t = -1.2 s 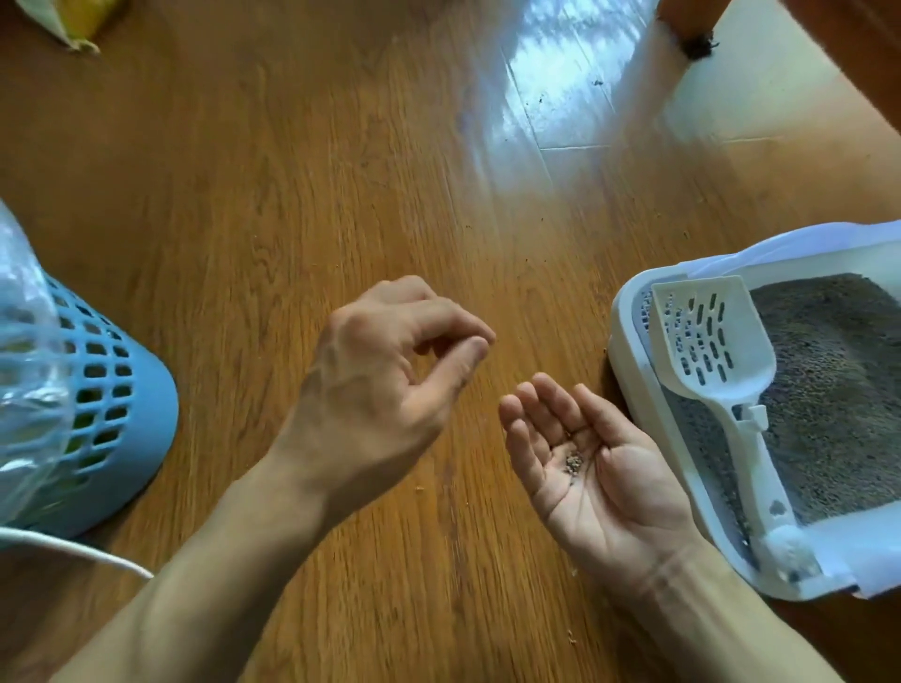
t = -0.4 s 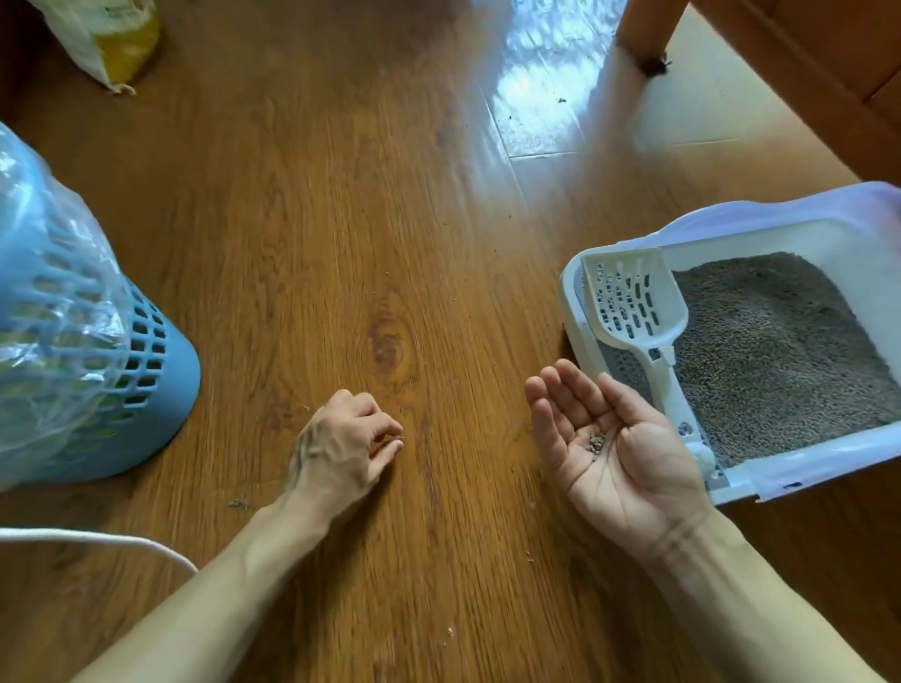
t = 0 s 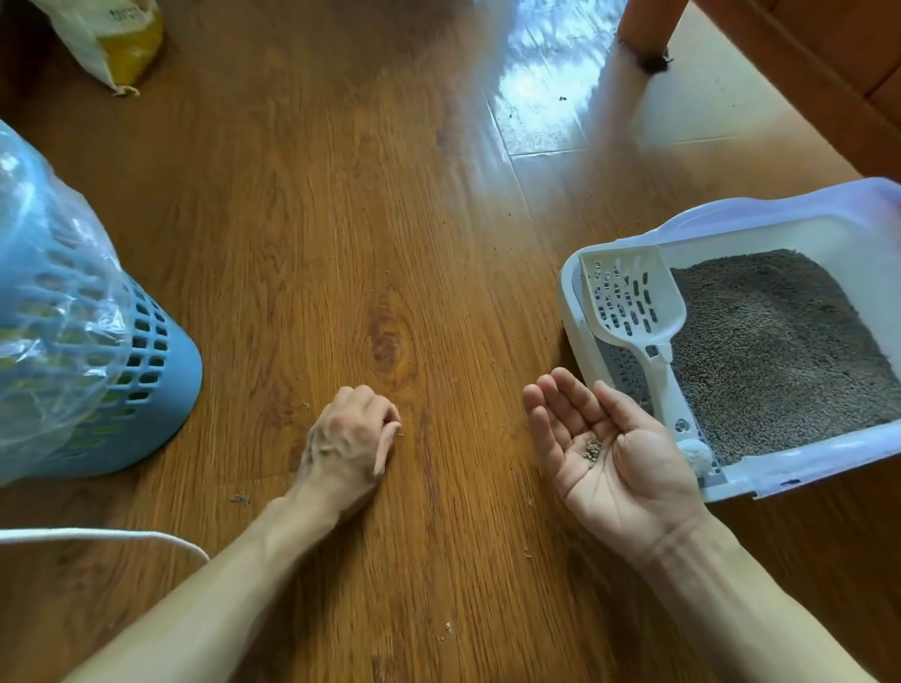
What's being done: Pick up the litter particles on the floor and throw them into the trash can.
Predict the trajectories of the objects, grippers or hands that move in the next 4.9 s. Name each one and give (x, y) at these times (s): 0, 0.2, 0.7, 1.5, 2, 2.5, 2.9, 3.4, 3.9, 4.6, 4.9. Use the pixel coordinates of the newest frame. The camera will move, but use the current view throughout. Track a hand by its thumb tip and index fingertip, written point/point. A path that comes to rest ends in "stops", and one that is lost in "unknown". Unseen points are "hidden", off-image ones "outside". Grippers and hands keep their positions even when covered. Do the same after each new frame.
small bunch of grey litter particles: (593, 451) (573, 460) (579, 453) (588, 442) (591, 435) (587, 425) (585, 429) (565, 435) (545, 440) (550, 437) (551, 423)
left hand: (395, 422)/(387, 427) (358, 359)/(365, 369) (559, 441)/(550, 453) (486, 379)/(475, 399) (488, 359)/(484, 355) (488, 360)/(485, 359) (487, 323)/(486, 333) (559, 398)/(548, 402) (559, 404)/(542, 408) (543, 410)/(577, 375) (488, 316)/(477, 272)
right hand: (587, 377)/(553, 382) (564, 386)/(530, 394) (535, 397)/(479, 405) (585, 369)/(549, 375) (581, 365)/(545, 372) (573, 362)/(542, 369) (580, 363)/(550, 365) (525, 366)/(467, 366) (546, 372)/(498, 368) (555, 367)/(514, 364) (551, 356)/(512, 359)

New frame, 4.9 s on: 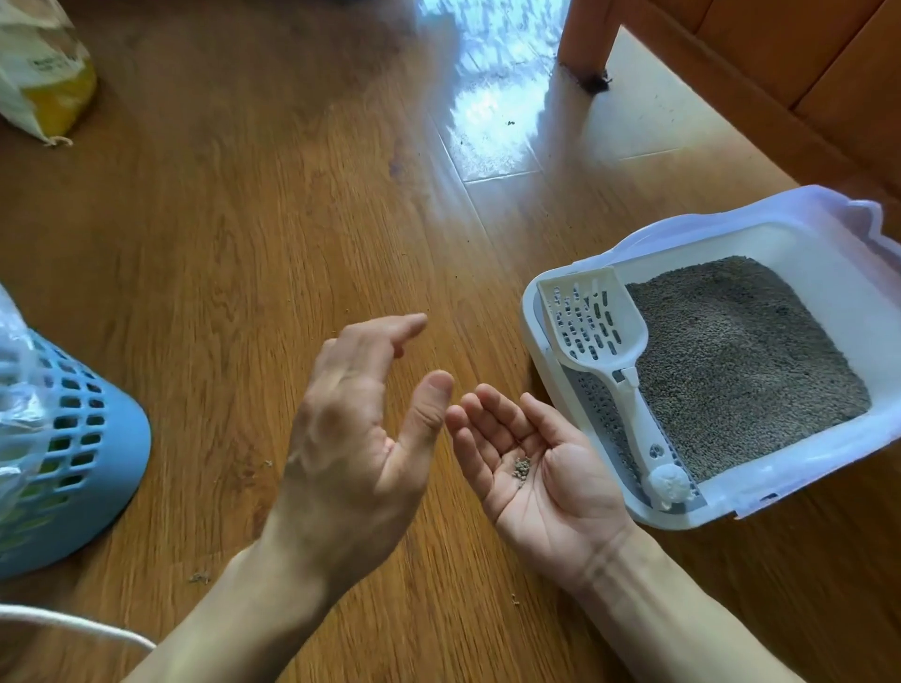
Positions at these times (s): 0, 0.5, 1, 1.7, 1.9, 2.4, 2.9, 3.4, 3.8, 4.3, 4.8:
small bunch of grey litter particles: (521, 469) (542, 362) hidden hidden hidden hidden hidden hidden hidden hidden hidden
left hand: (440, 371)/(427, 321) (354, 230)/(362, 239) unknown
right hand: (516, 394)/(474, 406) (528, 295)/(486, 286) unknown

